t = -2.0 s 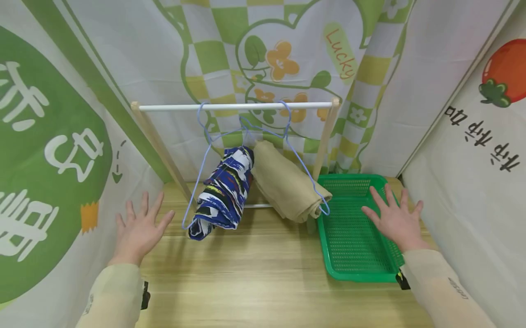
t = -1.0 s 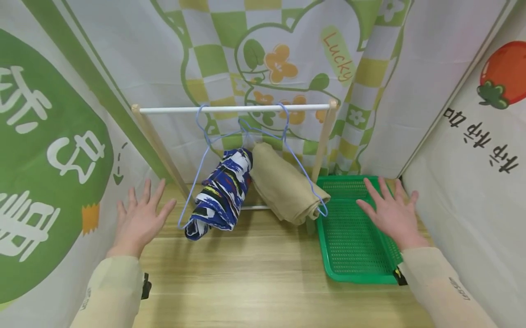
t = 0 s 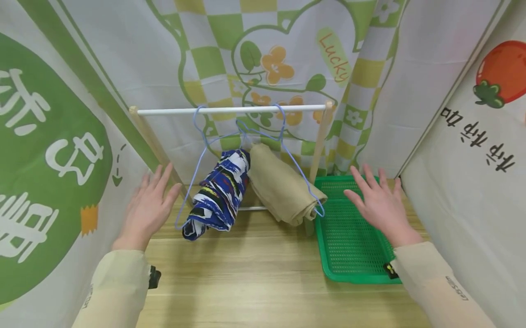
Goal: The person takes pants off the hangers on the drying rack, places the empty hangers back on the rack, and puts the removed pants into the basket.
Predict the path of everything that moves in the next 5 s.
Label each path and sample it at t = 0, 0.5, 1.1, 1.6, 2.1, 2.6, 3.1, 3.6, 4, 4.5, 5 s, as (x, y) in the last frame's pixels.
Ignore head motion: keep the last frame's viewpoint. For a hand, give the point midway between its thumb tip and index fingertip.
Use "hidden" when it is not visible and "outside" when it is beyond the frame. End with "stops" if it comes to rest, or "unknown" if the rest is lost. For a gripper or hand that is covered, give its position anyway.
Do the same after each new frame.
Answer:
khaki pants: (284, 185) (284, 185) (284, 185) (284, 185) (284, 185) (284, 185) (284, 185) (280, 184) (284, 190) (287, 197) (288, 197)
left hand: (170, 173) (178, 167) (175, 146) (147, 118) (128, 108) (126, 108) (130, 107) stops
right hand: (340, 178) (331, 177) (317, 178) (307, 183) (300, 189) (301, 189) (302, 188) (303, 189) (309, 190) (313, 191) (319, 188)

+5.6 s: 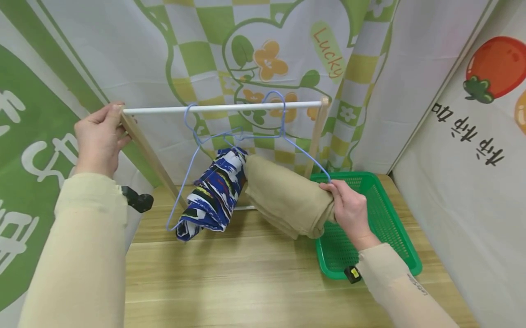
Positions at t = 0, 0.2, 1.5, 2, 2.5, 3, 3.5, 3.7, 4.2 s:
khaki pants: (288, 197) (290, 197) (294, 200) (295, 203) (295, 209) (297, 213) (299, 216) stops
blue wire hanger: (283, 141) (284, 140) (290, 141) (288, 144) (286, 151) (287, 154) (288, 157) stops
right hand: (319, 184) (321, 184) (327, 185) (328, 187) (327, 189) (328, 191) (330, 194) stops

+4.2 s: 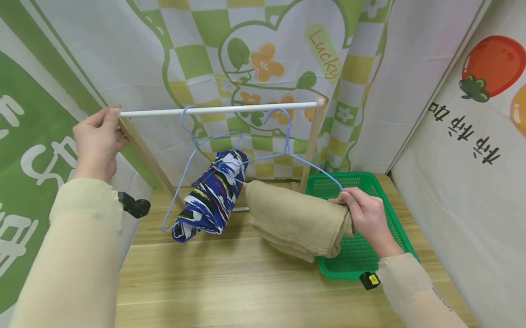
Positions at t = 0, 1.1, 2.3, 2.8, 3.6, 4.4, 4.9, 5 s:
khaki pants: (298, 220) (302, 223) (305, 226) (305, 228) (307, 231) (310, 235) stops
blue wire hanger: (288, 159) (291, 161) (293, 164) (292, 165) (295, 167) (296, 170) stops
left hand: (115, 106) (169, 126) (232, 171) (223, 171) (212, 174) (219, 177) (226, 185) (229, 187)
right hand: (330, 195) (333, 197) (337, 199) (339, 199) (342, 200) stops

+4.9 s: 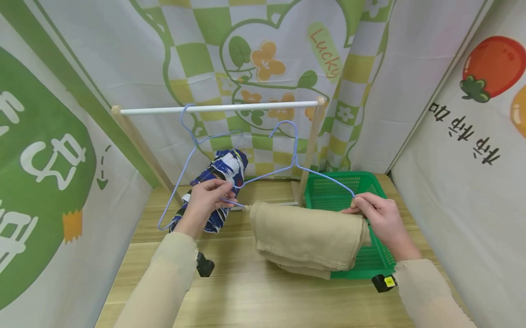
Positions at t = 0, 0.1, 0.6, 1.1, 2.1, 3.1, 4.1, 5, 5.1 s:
khaki pants: (308, 237) (308, 238) (310, 241) (311, 240) (311, 231) (313, 217) (323, 215) (335, 215) (335, 215)
blue wire hanger: (294, 171) (294, 172) (294, 176) (295, 174) (298, 170) (295, 162) (306, 163) (314, 168) (314, 168)
left hand: (226, 184) (229, 186) (233, 197) (235, 200) (237, 198) (239, 194) (252, 199) (259, 206) (259, 205)
right hand: (342, 202) (342, 202) (342, 202) (343, 199) (347, 185) (313, 203) (278, 224) (293, 212) (294, 211)

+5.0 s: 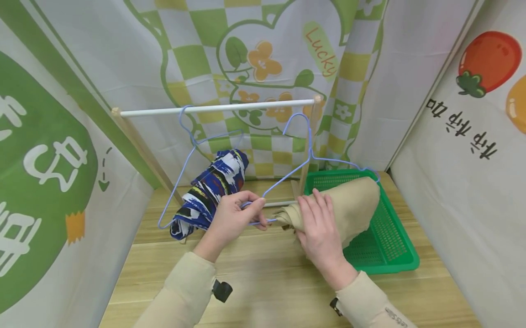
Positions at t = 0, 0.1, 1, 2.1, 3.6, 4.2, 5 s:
khaki pants: (333, 212) (333, 212) (333, 213) (330, 212) (331, 208) (339, 206) (354, 202)
blue wire hanger: (311, 166) (311, 166) (310, 168) (303, 172) (288, 178) (282, 181) (271, 176)
left hand: (258, 204) (258, 204) (255, 205) (250, 206) (240, 209) (236, 211) (227, 209)
right hand: (291, 210) (293, 209) (294, 210) (305, 203) (336, 182) (347, 180) (352, 179)

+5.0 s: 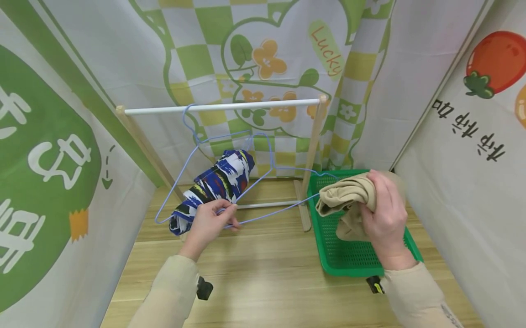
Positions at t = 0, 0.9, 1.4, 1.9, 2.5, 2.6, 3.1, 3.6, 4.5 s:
khaki pants: (359, 203) (362, 210) (360, 213) (360, 215) (360, 217) (360, 218) (365, 221) (361, 227) (353, 233)
blue wire hanger: (275, 176) (280, 161) (286, 145) (289, 127) (293, 148) stops
left hand: (230, 209) (231, 195) (235, 180) (240, 169) (246, 182) (246, 182) (241, 176) (272, 215) (301, 226)
right hand: (357, 180) (352, 190) (350, 192) (350, 194) (351, 198) (351, 199) (355, 202) (349, 210) (328, 221)

